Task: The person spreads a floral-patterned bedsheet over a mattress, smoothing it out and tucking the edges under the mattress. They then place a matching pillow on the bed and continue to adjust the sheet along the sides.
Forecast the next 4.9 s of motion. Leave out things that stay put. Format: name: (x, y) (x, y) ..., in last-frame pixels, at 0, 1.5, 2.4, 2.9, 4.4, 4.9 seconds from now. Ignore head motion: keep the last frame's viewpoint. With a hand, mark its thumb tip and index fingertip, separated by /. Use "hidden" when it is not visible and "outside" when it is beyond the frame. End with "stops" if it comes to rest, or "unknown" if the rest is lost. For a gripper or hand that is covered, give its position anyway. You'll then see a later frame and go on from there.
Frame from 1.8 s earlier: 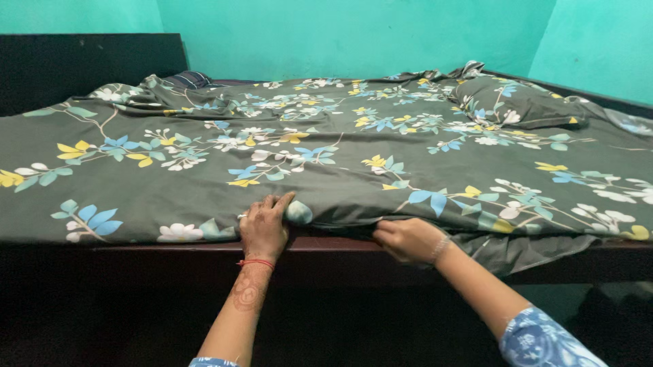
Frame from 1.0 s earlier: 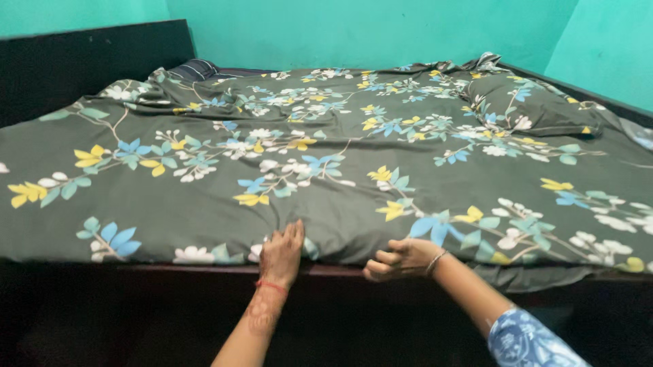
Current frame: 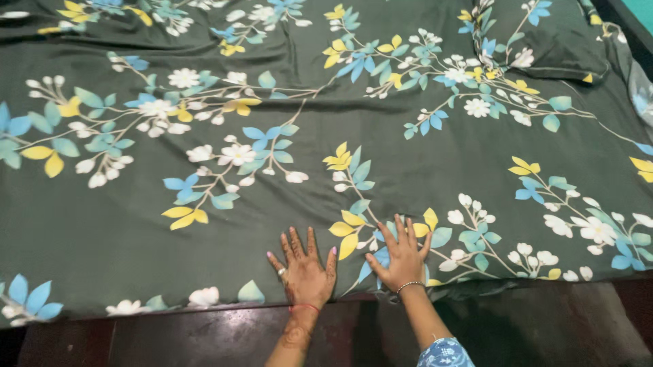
grey floral bedsheet: (306, 133) (351, 144) (345, 153) (353, 151) (432, 143) (454, 145)
left hand: (333, 251)/(307, 229) (335, 239)/(315, 217) (367, 291)/(348, 289) (338, 261)/(346, 244) (420, 246)/(404, 225) (424, 248)/(409, 226)
right hand: (366, 256)/(380, 223) (467, 205)/(471, 207) (415, 275)/(402, 243) (425, 267)/(413, 239) (546, 270)/(528, 238) (549, 272)/(541, 225)

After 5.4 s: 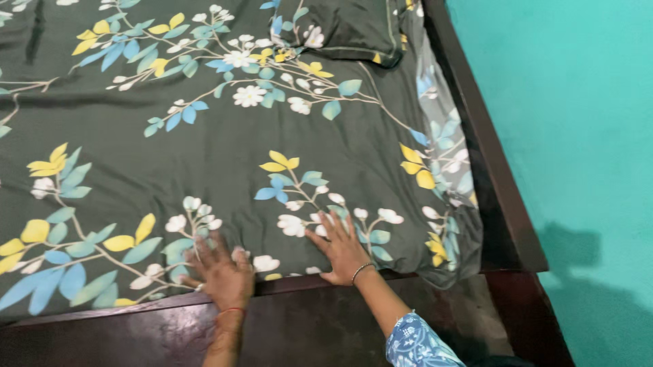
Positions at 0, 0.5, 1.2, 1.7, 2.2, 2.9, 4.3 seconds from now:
grey floral bedsheet: (225, 138) (273, 141) (310, 142) (299, 143) (293, 143) (295, 127) (328, 125)
left hand: (240, 253)/(213, 235) (365, 276)/(372, 237) (426, 243)/(421, 212) (434, 269)/(437, 237) (445, 258)/(450, 232) (439, 195)/(457, 174) (437, 163)/(444, 159)
right hand: (324, 275)/(308, 227) (440, 265)/(431, 219) (447, 243)/(486, 223) (455, 221)/(467, 210) (457, 245)/(451, 244) (449, 221)/(435, 238) (453, 245)/(448, 253)

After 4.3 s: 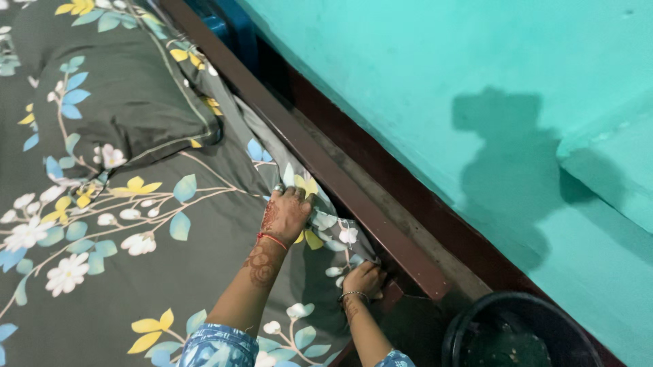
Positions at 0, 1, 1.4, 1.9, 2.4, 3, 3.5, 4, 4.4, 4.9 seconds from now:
grey floral bedsheet: (163, 240) (180, 212) (185, 213) (181, 214) (177, 213) (170, 212) (172, 213) (170, 213) (183, 215) (163, 216)
left hand: (305, 209)/(310, 197) (292, 185)/(297, 171) (301, 208)/(298, 202) (314, 233)/(312, 214) (291, 220)/(294, 206) (270, 218)/(275, 213) (291, 205)/(294, 202) (302, 207)/(293, 198) (300, 282)/(306, 254) (319, 286)/(324, 240)
right hand: (372, 260)/(374, 264) (312, 248)/(329, 229) (301, 245)/(323, 239) (308, 248)/(317, 243) (303, 250)/(316, 243) (336, 258)/(337, 261) (328, 245)/(329, 246) (359, 253)/(359, 261) (376, 287)/(385, 285) (332, 263)/(355, 257)

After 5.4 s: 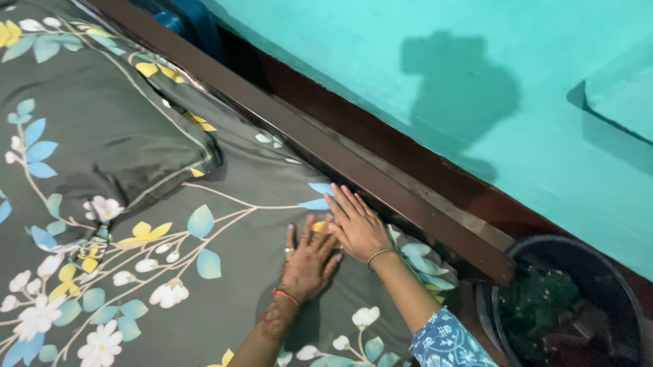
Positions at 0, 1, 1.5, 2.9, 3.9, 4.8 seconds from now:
grey floral bedsheet: (189, 250) (82, 269) outside outside stops
grey floral pillow: (97, 133) (97, 133) (97, 133) (139, 199) (114, 259) outside
left hand: (341, 258)/(336, 229) (312, 259)/(285, 210) (227, 232)/(226, 217) (10, 265)/(54, 263) outside outside
right hand: (333, 223)/(329, 192) (279, 202)/(284, 171) (249, 202)/(229, 161) (149, 156)/(178, 160) (77, 242)/(97, 198) outside

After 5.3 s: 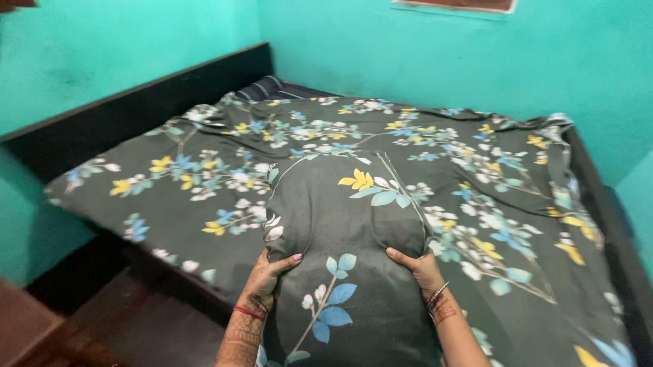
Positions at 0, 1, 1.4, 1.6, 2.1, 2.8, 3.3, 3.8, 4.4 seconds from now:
grey floral pillow: (345, 265) (11, 311) outside outside outside outside outside outside outside
left hand: (297, 259)/(288, 244) outside outside outside outside outside outside (93, 248)/(90, 228) (253, 216)/(251, 198)
right hand: (391, 254)/(397, 240) (120, 277)/(147, 256) (65, 288)/(101, 269) (30, 304)/(72, 285) outside/(2, 355) outside (23, 310)/(25, 269) (165, 241)/(183, 221) (333, 237)/(344, 224)

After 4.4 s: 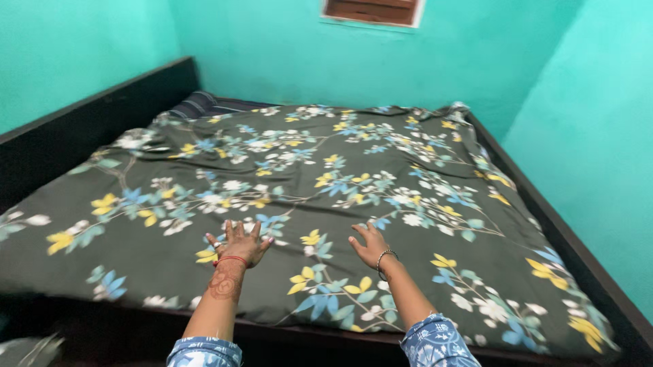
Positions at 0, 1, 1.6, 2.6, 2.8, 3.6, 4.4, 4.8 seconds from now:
grey floral bedsheet: (311, 194) (311, 194) (311, 194) (311, 194) (311, 194) (472, 167) (479, 176) (483, 177)
left hand: (272, 239)/(258, 222) (444, 231)/(431, 215) (526, 240)/(511, 222) (548, 228)/(531, 218) (538, 228)/(522, 219) (542, 199)/(537, 194) (535, 197)/(532, 199) (547, 192)/(536, 192)
right hand: (350, 241)/(354, 226) (539, 257)/(549, 241) (626, 264)/(636, 249) (599, 228)/(599, 216) (581, 221)/(579, 209) (549, 223)/(543, 216) (541, 223)/(538, 214) (539, 227)/(533, 217)

